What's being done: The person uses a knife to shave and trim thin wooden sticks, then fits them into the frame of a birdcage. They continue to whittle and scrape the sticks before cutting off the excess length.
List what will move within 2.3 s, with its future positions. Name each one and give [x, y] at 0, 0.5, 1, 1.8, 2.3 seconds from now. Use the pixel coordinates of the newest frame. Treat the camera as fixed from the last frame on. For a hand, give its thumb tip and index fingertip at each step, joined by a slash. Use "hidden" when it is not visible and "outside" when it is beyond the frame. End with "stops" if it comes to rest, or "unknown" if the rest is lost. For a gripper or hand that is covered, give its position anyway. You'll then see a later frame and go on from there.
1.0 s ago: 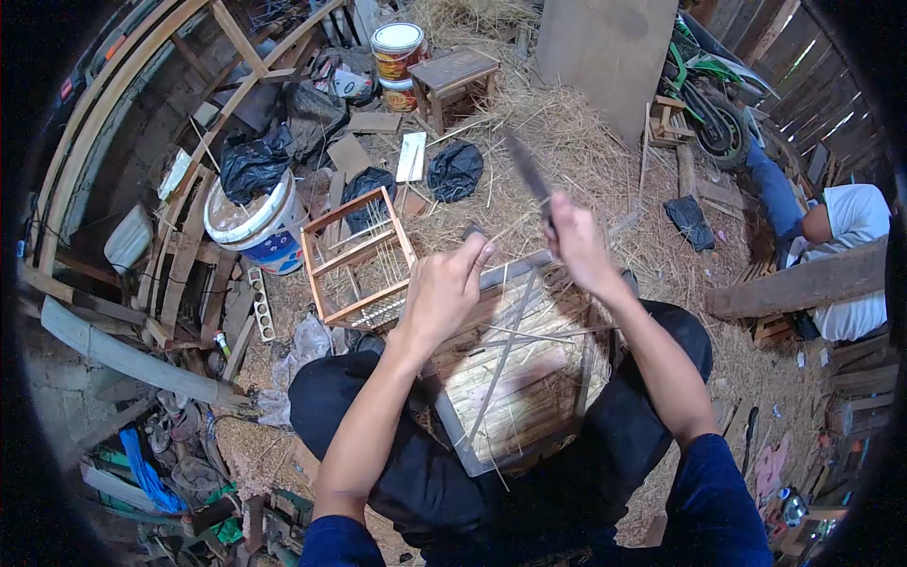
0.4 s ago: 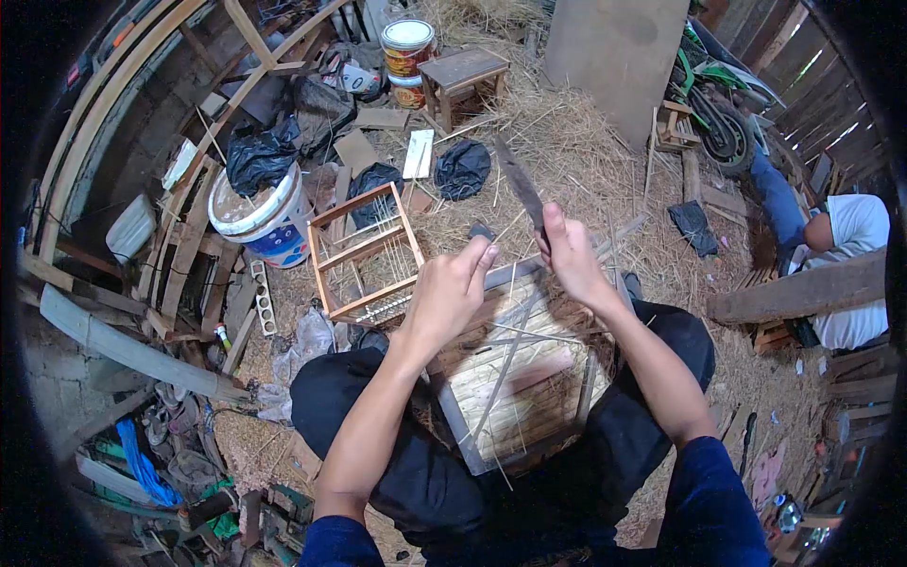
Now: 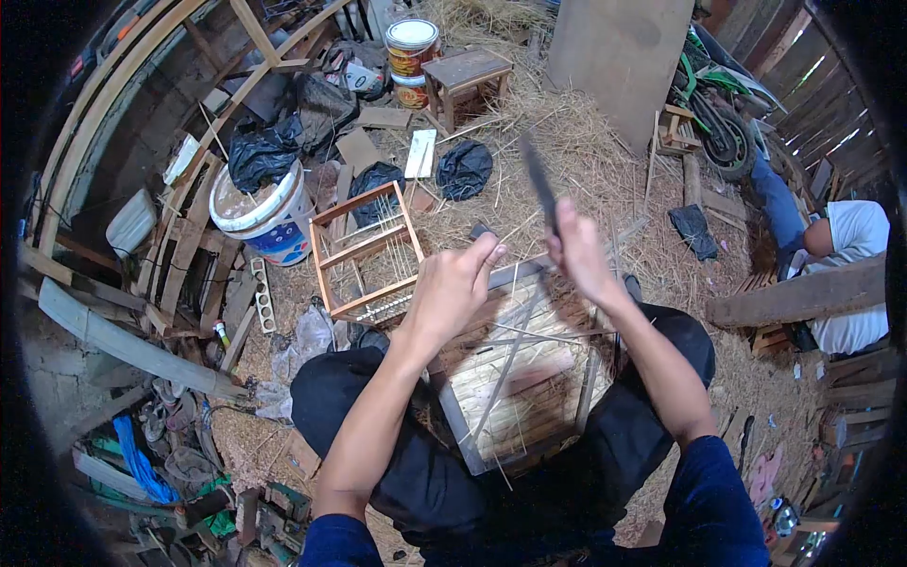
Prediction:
knife with long dark blade: [543, 190] [546, 197] [541, 188] [524, 210] [534, 201]
thin wooden stick: [510, 235] [513, 235] [511, 232] [481, 213] [500, 224]
left hand: [497, 251]/[483, 262] [501, 253]/[491, 257] [498, 250]/[488, 254] [474, 241]/[472, 236] [487, 249]/[480, 248]
right hand: [572, 193]/[568, 250] [565, 209]/[558, 261] [565, 202]/[555, 260] [548, 223]/[543, 275] [557, 212]/[546, 266]

